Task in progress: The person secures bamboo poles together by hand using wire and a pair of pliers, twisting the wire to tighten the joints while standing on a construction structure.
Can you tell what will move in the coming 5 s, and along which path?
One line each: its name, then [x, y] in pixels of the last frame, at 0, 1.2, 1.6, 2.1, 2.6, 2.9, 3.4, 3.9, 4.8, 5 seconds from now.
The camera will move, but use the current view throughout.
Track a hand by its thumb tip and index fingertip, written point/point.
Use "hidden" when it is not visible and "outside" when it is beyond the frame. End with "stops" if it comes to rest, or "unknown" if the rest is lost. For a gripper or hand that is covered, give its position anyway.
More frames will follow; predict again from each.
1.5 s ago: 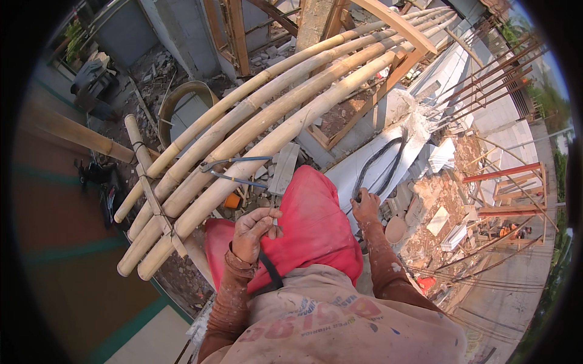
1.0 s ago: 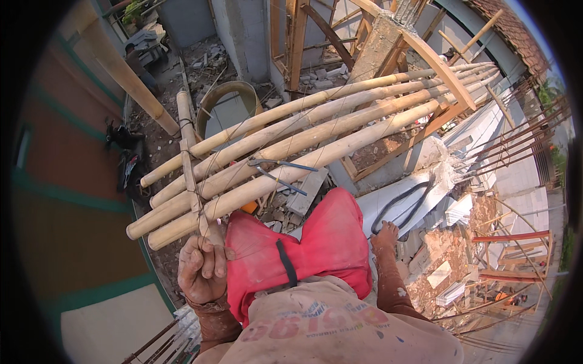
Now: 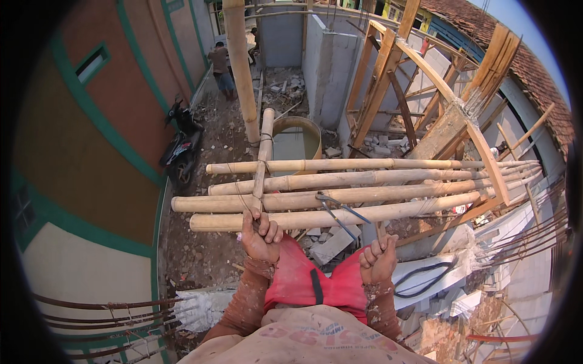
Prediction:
thin tie wire strands: [314, 218] [302, 218] [321, 223] [321, 228] [320, 245] [310, 244] [315, 252] [313, 243] [280, 237] [285, 233]
left hand: [246, 212]/[256, 217] [240, 176]/[275, 160] [300, 198]/[317, 197] [317, 228]/[333, 216] [322, 239]/[334, 226] [316, 234]/[326, 216] [328, 251]/[337, 233] [314, 244]/[329, 238] [122, 218]/[122, 210] [136, 211]/[138, 204]
right hand: [398, 234]/[384, 247] [330, 250]/[326, 257] [334, 248]/[327, 252] [324, 242]/[316, 240] [315, 252]/[309, 252] [310, 257]/[302, 257] [307, 263]/[305, 265] [321, 249]/[312, 255] [411, 251]/[411, 247] [415, 241]/[415, 238]

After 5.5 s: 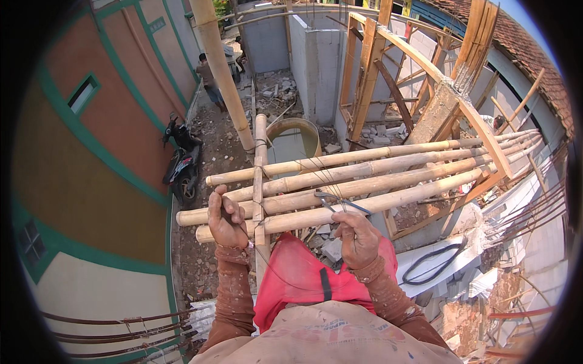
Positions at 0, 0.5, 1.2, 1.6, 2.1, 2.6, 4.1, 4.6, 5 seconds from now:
thin tie wire strands: [282, 278] [291, 209] [282, 224] [256, 241] [258, 243] [258, 252] [286, 210] [289, 212] [247, 218]
left hand: [212, 196]/[223, 187] [260, 185]/[274, 175] [250, 189]/[264, 182] [204, 195]/[210, 187] [174, 204]/[177, 195] [165, 204]/[168, 195] [312, 245]/[320, 245] [318, 248]/[321, 245] [265, 225]/[270, 224]
right hand: [345, 221]/[338, 217] [306, 231]/[306, 217] [289, 244]/[282, 235] [290, 267]/[284, 261] [318, 266]/[317, 265] [322, 274]/[320, 273] [334, 273]/[333, 286] [328, 273]/[329, 282] [328, 265]/[332, 271]

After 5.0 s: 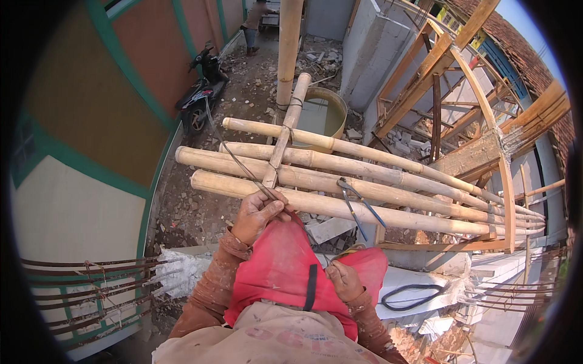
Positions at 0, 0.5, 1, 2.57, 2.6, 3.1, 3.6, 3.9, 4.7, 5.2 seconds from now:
thin tie wire strands: [260, 185] [219, 143] [318, 193] [297, 178] [296, 178] [279, 172] [279, 161] [284, 158] [289, 154] [290, 151]
left hand: [280, 202]/[285, 202] [232, 141]/[234, 137] [309, 195]/[323, 189] [265, 144]/[257, 141] [263, 144]/[257, 141] [250, 145]/[249, 143] [276, 149]/[276, 143] [276, 148]/[275, 143] [286, 157]/[285, 145] [289, 153]/[281, 134]
right hand: [329, 267]/[329, 274] [317, 226]/[318, 215] [324, 200]/[330, 182] [308, 175]/[308, 173] [308, 175]/[307, 173] [295, 175]/[293, 172] [285, 159]/[286, 156] [289, 161]/[288, 156] [286, 149]/[289, 143] [299, 151]/[288, 146]

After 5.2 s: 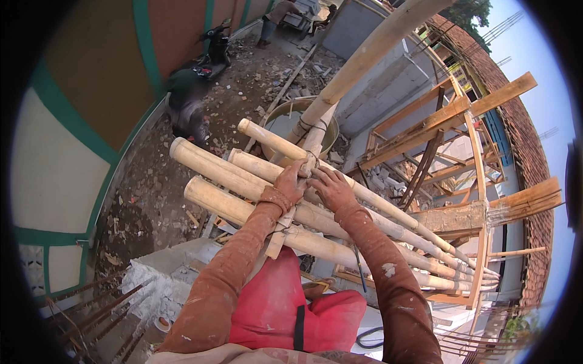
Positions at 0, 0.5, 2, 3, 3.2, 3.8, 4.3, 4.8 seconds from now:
blue-handled pliers: [359, 266] hidden [350, 182] [321, 173] [348, 200] [343, 198] [341, 178] [340, 160]
left hand: [307, 184]/[306, 161] [305, 186]/[306, 163] [303, 182]/[301, 159] [301, 181]/[299, 157] [340, 200]/[348, 177] [345, 194]/[348, 179] [343, 181]/[342, 163] [345, 166]/[343, 157]
right hand: [320, 187]/[311, 178] [311, 175]/[314, 178] [367, 199]/[362, 181] [344, 169]/[347, 167] [354, 199]/[354, 203] [344, 208]/[349, 215] [349, 172]/[356, 160] [358, 152]/[348, 146]

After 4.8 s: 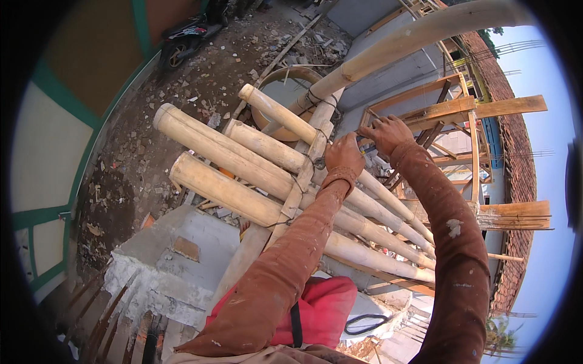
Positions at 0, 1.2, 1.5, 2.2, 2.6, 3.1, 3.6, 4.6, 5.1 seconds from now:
blue-handled pliers: [355, 146] [355, 160] [347, 148] [361, 159] [355, 154] [325, 139] [327, 140] [333, 144] [334, 151]
left hand: [357, 152]/[356, 141] [347, 174]/[354, 153] [353, 146]/[344, 132] [356, 158]/[359, 138] [354, 160]/[352, 141] [337, 147]/[320, 120] outside [294, 183]/[301, 169] [309, 178]/[309, 151]
right hand: [374, 139]/[363, 131] [362, 169]/[367, 163] [361, 146]/[358, 139] [378, 164]/[375, 150] [376, 154]/[370, 142] [340, 123]/[336, 117] [372, 133]/[362, 120] [363, 134]/[356, 127] [363, 135]/[357, 130]

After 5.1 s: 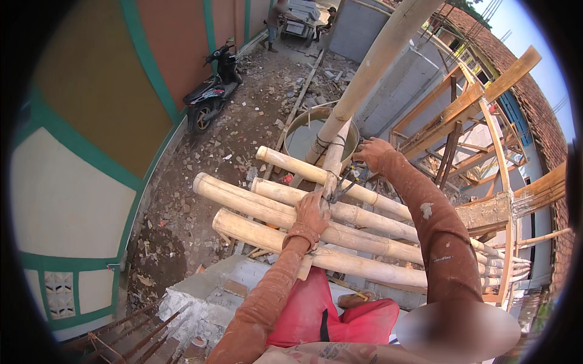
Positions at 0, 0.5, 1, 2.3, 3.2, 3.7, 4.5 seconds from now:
blue-handled pliers: [344, 184] [377, 211] [357, 189] [388, 219] hidden hidden [315, 326]
left hand: [327, 212]/[322, 189] [376, 210]/[377, 183] [360, 189]/[359, 177] [332, 202]/[311, 181] outside outside [296, 340]/[299, 333]
right hand: [365, 162]/[360, 160] [387, 219]/[388, 218] [377, 185]/[362, 168] [381, 243]/[383, 218] [378, 196]/[375, 203] [380, 208]/[378, 205] [316, 318]/[309, 316]

